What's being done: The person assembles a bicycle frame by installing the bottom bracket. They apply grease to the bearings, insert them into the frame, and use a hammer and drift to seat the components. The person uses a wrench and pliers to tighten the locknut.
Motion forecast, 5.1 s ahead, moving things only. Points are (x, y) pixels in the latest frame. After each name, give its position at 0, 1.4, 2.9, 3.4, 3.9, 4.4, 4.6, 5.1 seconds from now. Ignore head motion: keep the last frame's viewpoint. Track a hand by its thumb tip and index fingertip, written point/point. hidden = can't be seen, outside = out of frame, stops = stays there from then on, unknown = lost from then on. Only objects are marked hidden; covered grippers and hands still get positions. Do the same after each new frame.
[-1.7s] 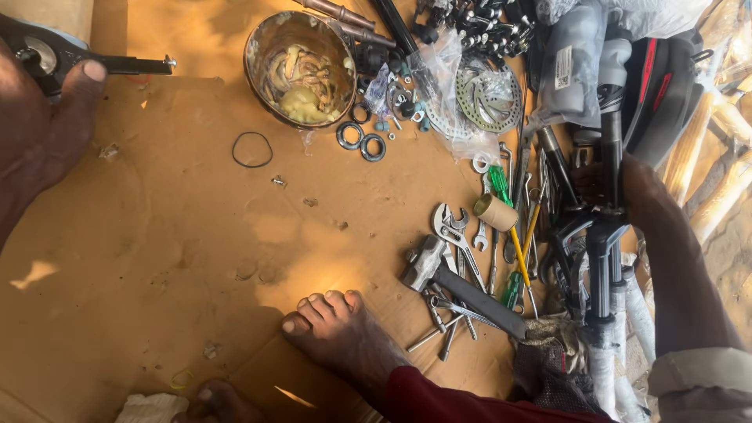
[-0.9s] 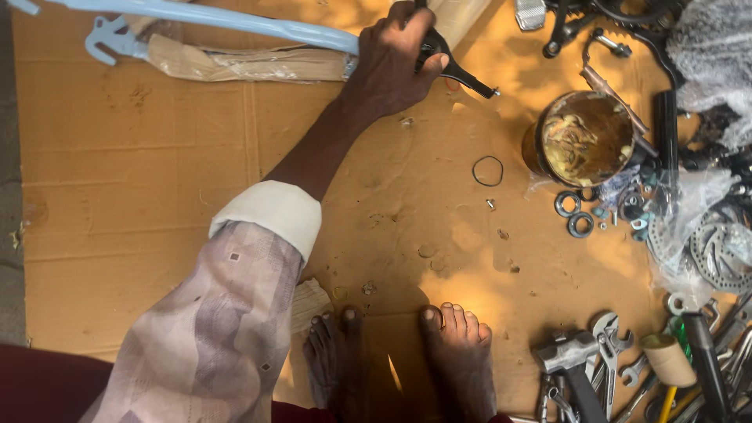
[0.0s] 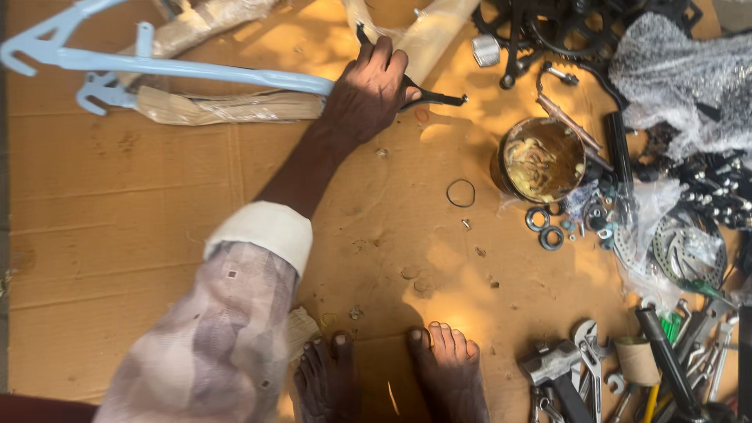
black two-armed bottom bracket spanner: (402, 89) (373, 99) (378, 85) (395, 93) (391, 96) (399, 95) (397, 97) (402, 105)
large black double open-ended wrench: hidden (460, 216) (417, 188) (475, 144) (465, 60) (513, 86) (464, 187) (342, 187)
brown tub of yellow grease: (539, 161) (539, 161) (539, 161) (539, 161) (571, 70) (601, 72) stops
left hand: (417, 95)/(397, 69) (354, 73)/(352, 34) (367, 124)/(394, 150) (408, 120)/(435, 148) (410, 118)/(431, 157) (404, 127)/(434, 149) (352, 135)/(376, 154) (424, 57)/(430, 27)
right hand: (426, 340)/(430, 333) (444, 157)/(421, 163) (398, 141)/(396, 160) (451, 125)/(461, 153) (445, 77)/(453, 73) (491, 83)/(499, 103) (461, 159)/(440, 158) (354, 152)/(350, 160)

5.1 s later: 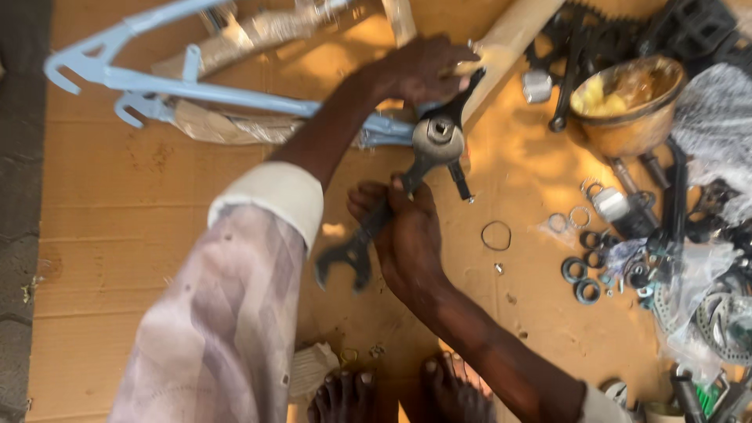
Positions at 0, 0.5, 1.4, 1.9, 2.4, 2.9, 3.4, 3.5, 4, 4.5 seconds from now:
light blue bicycle frame wrapped in paper: (397, 29) (397, 29) (397, 29) (397, 29) (397, 29) (397, 29) (397, 29) (397, 29) (397, 29) (452, 13)
black two-armed bottom bracket spanner: (444, 127) (454, 138) (463, 140) (470, 144) (469, 140) (480, 138) (480, 146) (480, 147) (482, 151) (480, 145)
large black double open-ended wrench: (385, 209) (379, 209) (450, 229) (483, 235) (469, 258) (540, 232) (567, 272) (565, 252) (549, 276) (534, 223)
left hand: (473, 86)/(481, 56) (476, 93)/(492, 71) (479, 79)/(476, 77) (490, 83)/(466, 84) (490, 74)/(485, 72) (493, 71)/(501, 62) (505, 78)/(492, 82) (511, 79)/(495, 84) (520, 98)/(491, 94) (525, 80)/(486, 93)
right hand: (400, 178)/(394, 183) (392, 184)/(383, 184) (448, 203)/(443, 214) (475, 207)/(473, 226) (468, 238)/(447, 247) (530, 247)/(533, 197) (542, 245)/(549, 228) (544, 246)/(542, 248) (531, 255)/(529, 243) (520, 221)/(526, 187)

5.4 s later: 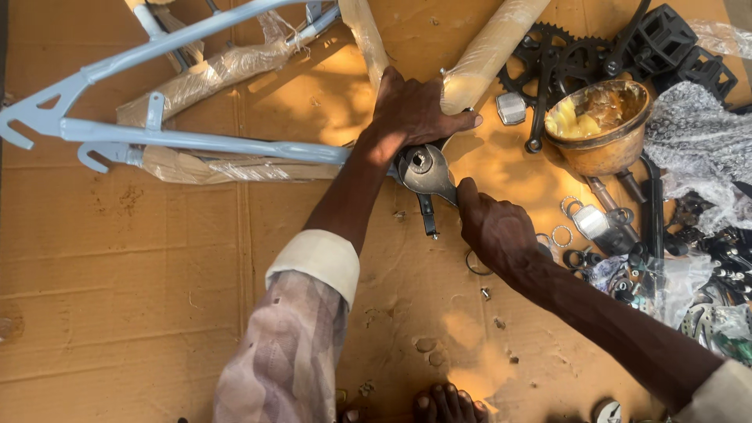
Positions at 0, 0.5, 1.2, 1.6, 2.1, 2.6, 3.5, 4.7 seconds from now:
light blue bicycle frame wrapped in paper: (367, 41) (369, 31) (378, 41) (380, 35) (370, 25) (370, 25) (451, 11) outside
black two-armed bottom bracket spanner: (421, 162) (428, 167) (433, 174) (432, 174) (455, 194) stops
large black double open-ended wrench: (482, 217) (495, 210) (501, 203) (500, 200) (509, 266) (517, 281) stops
left hand: (479, 123)/(446, 88) (484, 115)/(446, 96) (465, 110)/(444, 124) (476, 114)/(462, 106) (357, 57)/(341, 50) (404, 34)/(402, 46) (501, 96)/(470, 71) unknown
right hand: (466, 211)/(474, 200) (483, 205)/(485, 199) (495, 203)/(494, 196) (494, 196)/(495, 189) (483, 278)/(491, 258) (513, 145)/(489, 152) (729, 51)/(675, 37) outside

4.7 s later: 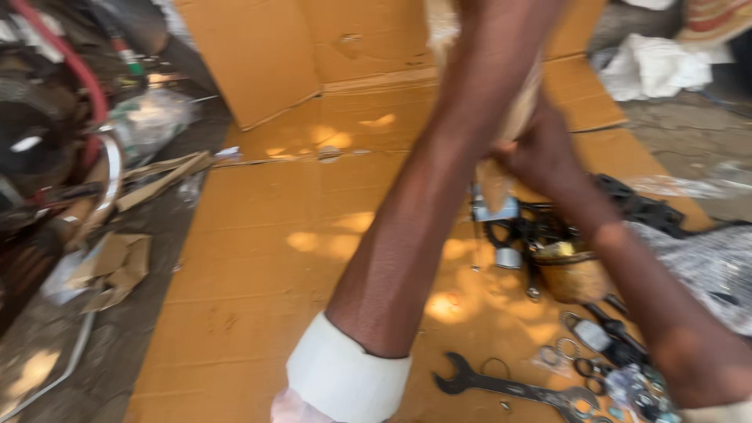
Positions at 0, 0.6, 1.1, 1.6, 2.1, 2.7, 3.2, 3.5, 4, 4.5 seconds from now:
light blue bicycle frame wrapped in paper: (499, 106) (434, 82) (366, 127) (389, 183) (358, 212) (360, 216) (360, 212) (363, 216) stops
brown tub of yellow grease: (571, 270) (571, 270) (571, 270) (571, 270) (571, 270) (512, 282) (486, 276) (521, 283) (623, 269) (623, 269)
left hand: outside outside (268, 100)/(223, 100) (284, 267)/(286, 265) (236, 272)/(217, 280) (452, 288)/(436, 267) (449, 288)/(438, 266) (453, 286)/(433, 273) (459, 286)/(432, 271) (407, 256)/(418, 268)
right hand: (477, 139)/(502, 89) (462, 159)/(451, 105) (447, 171)/(427, 138) (417, 263)/(410, 231) (363, 282)/(355, 264) (519, 344)/(551, 258) (476, 318)/(513, 242) (511, 309)/(563, 252) (596, 301)/(666, 266) (439, 283)/(445, 273)

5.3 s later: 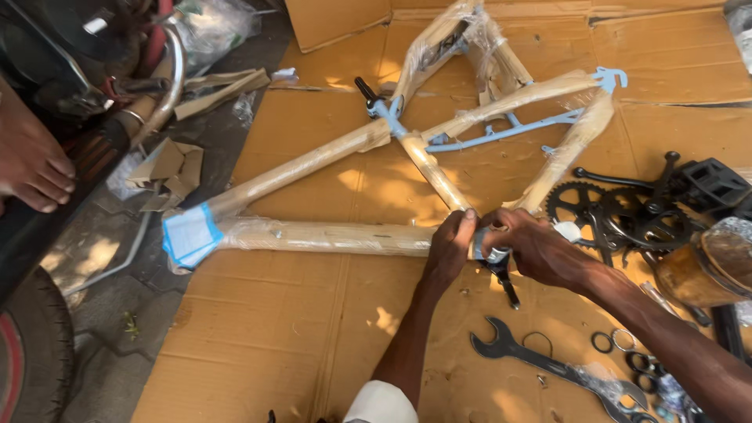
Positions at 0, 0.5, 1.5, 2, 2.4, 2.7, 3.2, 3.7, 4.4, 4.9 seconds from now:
small round bearing cup: (496, 235) (500, 235) (514, 236) (508, 266) (501, 271) (502, 262) (472, 219) (518, 234) (524, 238) (537, 241)
left hand: (467, 212)/(476, 224) (466, 210)/(478, 224) (453, 220)/(493, 237) (490, 265)/(498, 266) (487, 268)/(485, 269) (484, 257)/(497, 254) (444, 209)/(476, 209) (485, 212)/(517, 232) (496, 223)/(521, 223) (526, 253)/(520, 224)
right hand: (522, 249)/(487, 247) (515, 243)/(502, 232) (518, 255)/(521, 220) (617, 276)/(649, 249) outside outside (720, 293)/(739, 281) (624, 280)/(527, 220) (600, 276)/(529, 237) (555, 295)/(541, 245)

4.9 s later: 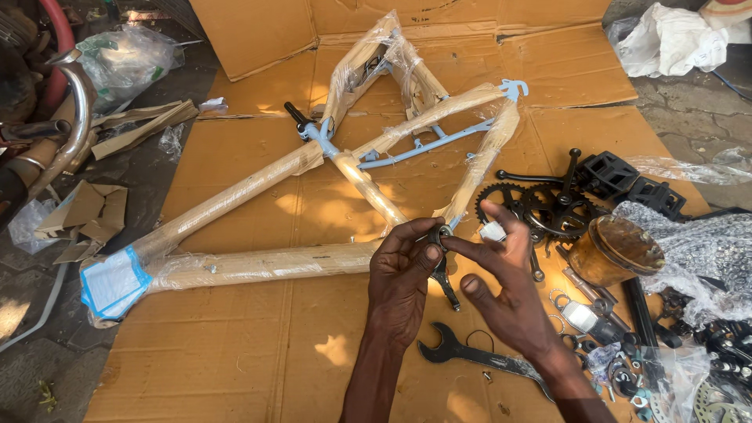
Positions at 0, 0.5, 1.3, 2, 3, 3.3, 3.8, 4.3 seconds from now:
small round bearing cup: (441, 235) (434, 236) (429, 233) (430, 244) (460, 250) (461, 248) (446, 240) (453, 254)
left hand: (436, 248)/(430, 222) (441, 252)/(432, 220) (429, 246)/(421, 224) (425, 255)/(421, 232) (444, 248)/(452, 235) (448, 255)/(447, 239) (445, 254)/(436, 237) (447, 260)/(440, 246)
right hand: (459, 282)/(448, 239) (495, 274)/(470, 228) (532, 285)/(578, 242) (658, 286)/(657, 271) (500, 312)/(487, 260) (489, 309)/(467, 258) (464, 314)/(470, 267) (468, 310)/(475, 251)

